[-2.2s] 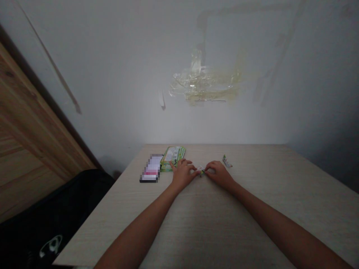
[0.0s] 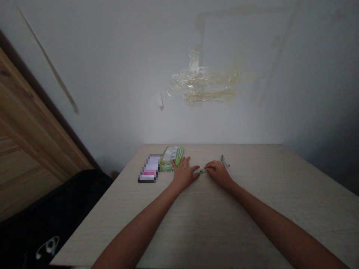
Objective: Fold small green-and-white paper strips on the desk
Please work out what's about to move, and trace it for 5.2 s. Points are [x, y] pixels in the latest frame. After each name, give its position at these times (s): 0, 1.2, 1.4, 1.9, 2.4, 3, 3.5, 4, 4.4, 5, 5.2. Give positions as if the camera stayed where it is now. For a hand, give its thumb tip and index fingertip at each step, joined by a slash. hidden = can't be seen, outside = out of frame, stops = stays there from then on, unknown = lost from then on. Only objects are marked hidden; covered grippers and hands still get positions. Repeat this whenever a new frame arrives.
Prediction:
right hand: [208, 168]/[205, 169] [208, 173]/[206, 172] [208, 173]/[207, 174] [208, 174]/[206, 173] [207, 174]/[200, 172] [205, 176]/[199, 175] stops

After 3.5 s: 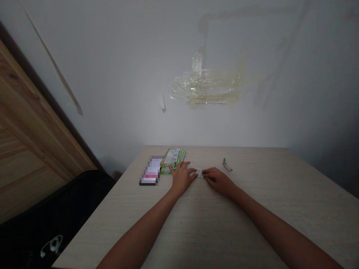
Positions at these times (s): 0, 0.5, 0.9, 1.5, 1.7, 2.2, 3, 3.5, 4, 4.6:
right hand: [207, 179]/[202, 177] [207, 179]/[201, 177] [207, 179]/[201, 177] [207, 180]/[202, 178] [207, 179]/[202, 178] [207, 179]/[201, 176] [207, 178]/[202, 176] [208, 177]/[202, 176] [208, 177]/[203, 176] [209, 173]/[204, 168]

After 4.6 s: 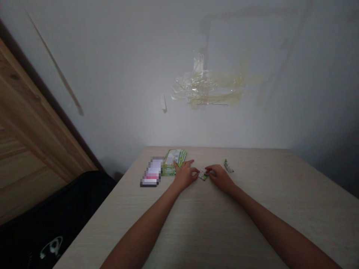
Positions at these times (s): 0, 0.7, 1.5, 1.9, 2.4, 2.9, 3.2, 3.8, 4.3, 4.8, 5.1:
left hand: [198, 175]/[199, 173] [203, 178]/[200, 172] [204, 179]/[200, 172] [201, 175]/[199, 172] [201, 175]/[199, 171] [201, 176]/[200, 172] [201, 176]/[199, 171] [200, 175]/[199, 172] [198, 174]/[199, 171] [198, 175]/[198, 171] [202, 177]/[199, 171]
right hand: [211, 174]/[206, 169] [209, 174]/[206, 169] [208, 175]/[206, 169] [209, 176]/[206, 170] [208, 178]/[205, 170] [207, 176]/[205, 171] [207, 176]/[204, 170] [209, 176]/[206, 173] [209, 178]/[205, 177] stops

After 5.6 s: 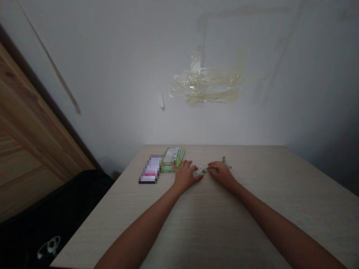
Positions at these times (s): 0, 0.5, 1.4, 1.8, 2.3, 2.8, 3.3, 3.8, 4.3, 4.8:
right hand: [210, 170]/[207, 169] [209, 169]/[207, 170] [207, 172]/[206, 170] [206, 175]/[203, 175] [206, 173]/[205, 172] [206, 173]/[205, 172] [205, 174]/[205, 172] [205, 176]/[204, 171] [206, 174]/[204, 172] [206, 172]/[205, 172]

